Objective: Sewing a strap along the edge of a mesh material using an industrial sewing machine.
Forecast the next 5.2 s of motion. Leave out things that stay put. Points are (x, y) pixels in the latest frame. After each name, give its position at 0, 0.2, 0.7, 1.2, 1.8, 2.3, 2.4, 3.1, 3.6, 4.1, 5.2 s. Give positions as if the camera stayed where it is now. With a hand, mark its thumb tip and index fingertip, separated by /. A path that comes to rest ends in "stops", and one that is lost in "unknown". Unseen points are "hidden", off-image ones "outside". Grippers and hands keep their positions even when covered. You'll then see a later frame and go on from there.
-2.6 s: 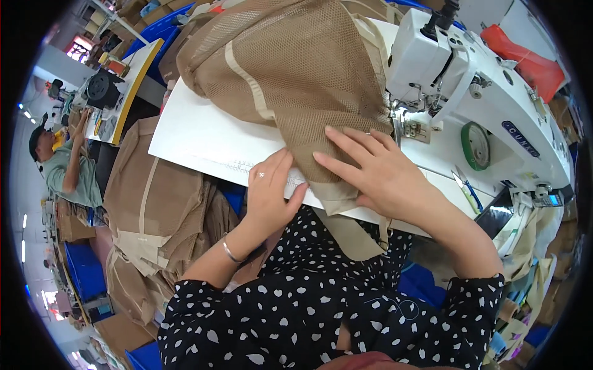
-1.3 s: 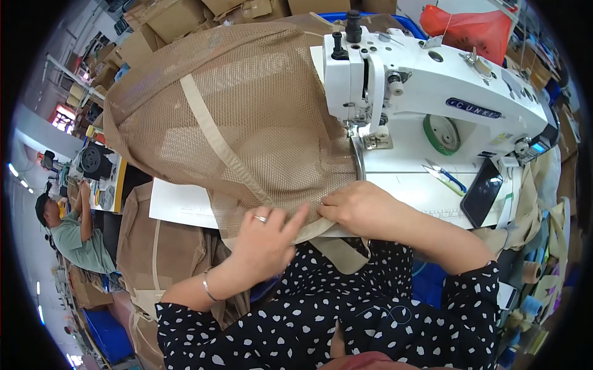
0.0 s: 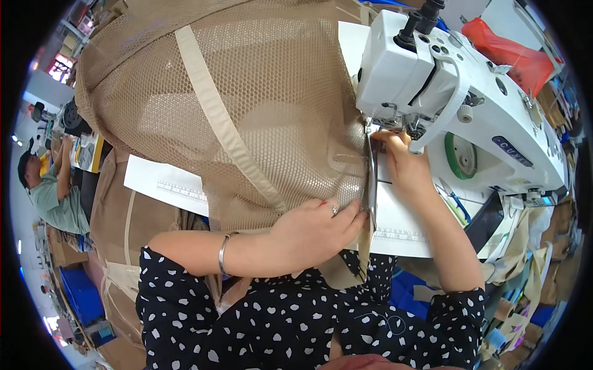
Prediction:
brown mesh fabric panel: (232, 106) (234, 99) (244, 86) (247, 77) (247, 70) (247, 64) (248, 63) (248, 63) (251, 58) (254, 50) (261, 55)
left hand: (336, 233)/(360, 213) (338, 222)/(359, 202) (340, 201)/(359, 177) (343, 175)/(356, 156) (343, 172)/(356, 148) (345, 158)/(354, 149) (347, 161)/(357, 152) (342, 170)/(358, 162) (344, 158)/(359, 152) (341, 146)/(356, 139) (340, 120)/(354, 109)

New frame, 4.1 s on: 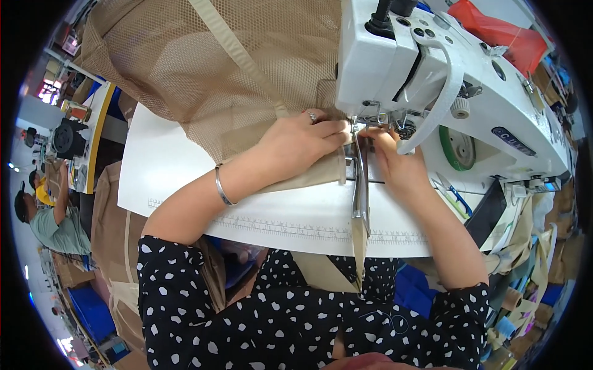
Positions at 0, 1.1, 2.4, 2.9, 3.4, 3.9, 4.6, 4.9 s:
brown mesh fabric panel: (227, 55) (237, 59) (221, 82) (188, 96) (178, 98) (148, 118) (142, 127) (140, 128)
left hand: (328, 146)/(344, 138) (326, 118)/(340, 106) (317, 81)/(325, 70) (305, 75)/(313, 63) (295, 70)/(299, 60) (280, 72)/(278, 65) (279, 69)/(267, 63) (280, 68)/(266, 62)
right hand: (376, 151)/(364, 137) (381, 147)/(369, 134) (380, 141)/(369, 130) stops

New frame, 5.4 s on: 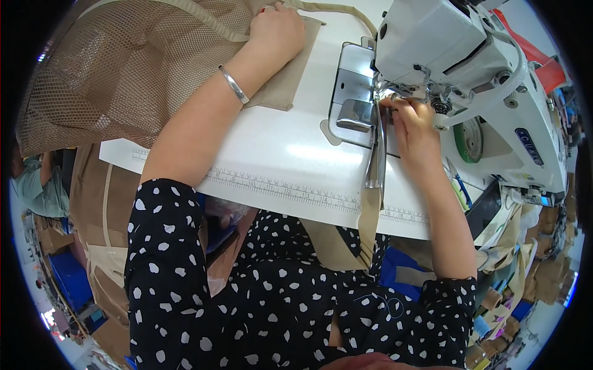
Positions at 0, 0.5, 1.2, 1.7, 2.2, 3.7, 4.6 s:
brown mesh fabric panel: (134, 72) (133, 72) (132, 73) (139, 59) (146, 52) (153, 58) (153, 58)
left hand: (297, 26)/(284, 20) (300, 24)/(288, 15) (295, 26)/(282, 18) (298, 25)/(284, 19) (301, 36)/(301, 19) (363, 88)/(371, 75) (364, 92)/(367, 79)

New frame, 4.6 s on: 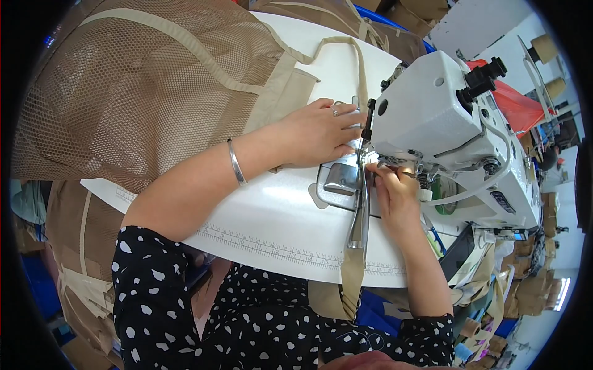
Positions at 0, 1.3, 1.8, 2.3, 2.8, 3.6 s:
brown mesh fabric panel: (148, 92) (148, 92) (148, 92) (148, 92) (148, 92) (147, 71)
beige binding strap: (353, 268) (352, 270) (352, 269) (352, 267) (353, 251) (324, 283)
left hand: (350, 152)/(352, 137) (349, 150)/(354, 131) (350, 151)/(353, 137) (349, 152)/(353, 136) (309, 141)/(307, 116) (173, 200)/(170, 182)
right hand: (381, 182)/(375, 165) (380, 182)/(375, 168) (381, 180)/(375, 169) (381, 179)/(372, 168) (382, 179)/(376, 167) (241, 153)/(240, 145)

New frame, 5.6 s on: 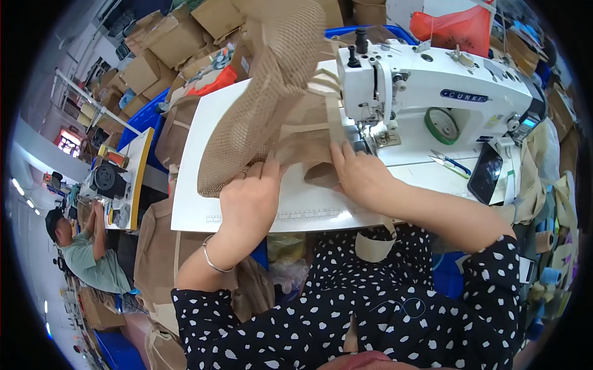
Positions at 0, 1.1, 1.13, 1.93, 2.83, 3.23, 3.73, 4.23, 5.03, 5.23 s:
brown mesh fabric panel: (269, 106) (252, 136) (244, 135) (259, 159) (280, 137) (283, 133) (284, 143) (284, 146) (285, 141) (288, 139)
beige binding strap: (380, 239) (380, 239) (380, 239) (380, 239) (389, 222) (388, 219) (388, 221) (387, 222) (390, 228) (387, 220)
left hand: (280, 176)/(272, 177) (338, 220)/(342, 210) (341, 218)/(349, 205) (374, 206)/(358, 164) (363, 185)/(358, 154) (357, 176)/(362, 155) (369, 176)/(364, 156) (371, 174)/(364, 155) (376, 184)/(370, 158) (363, 206)/(361, 181)
right hand: (337, 183)/(344, 156) (294, 174)/(282, 133) (286, 189)/(262, 166) (394, 159)/(385, 151) (383, 158)/(369, 142) (389, 155)/(374, 145) (385, 157)/(373, 146) (384, 151)/(371, 141) stops

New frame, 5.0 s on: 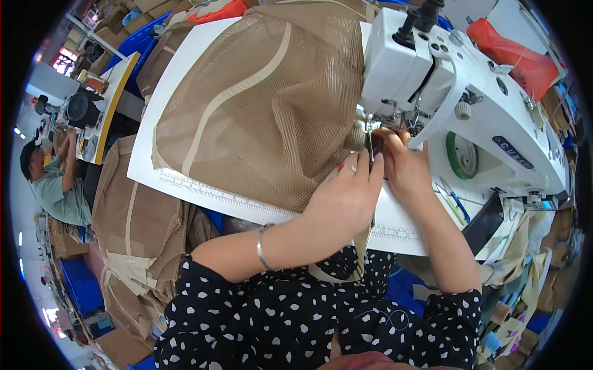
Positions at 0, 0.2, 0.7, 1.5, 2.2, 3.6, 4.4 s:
brown mesh fabric panel: (267, 106) (268, 107) (263, 108) (270, 93) (274, 88) (275, 89) (283, 84)
beige binding strap: (362, 242) (362, 233) stops
left hand: (365, 192)/(370, 158) (340, 215)/(350, 185) (344, 212)/(358, 198) (345, 187)/(361, 171) (289, 159)/(316, 148) (336, 181)/(347, 170) (341, 172)/(349, 164)
right hand: (387, 151)/(379, 134) (389, 150)/(379, 132) (390, 150)/(380, 133) (390, 147)/(380, 134) (355, 190)/(343, 161) (360, 201)/(357, 188) (382, 154)/(378, 141)

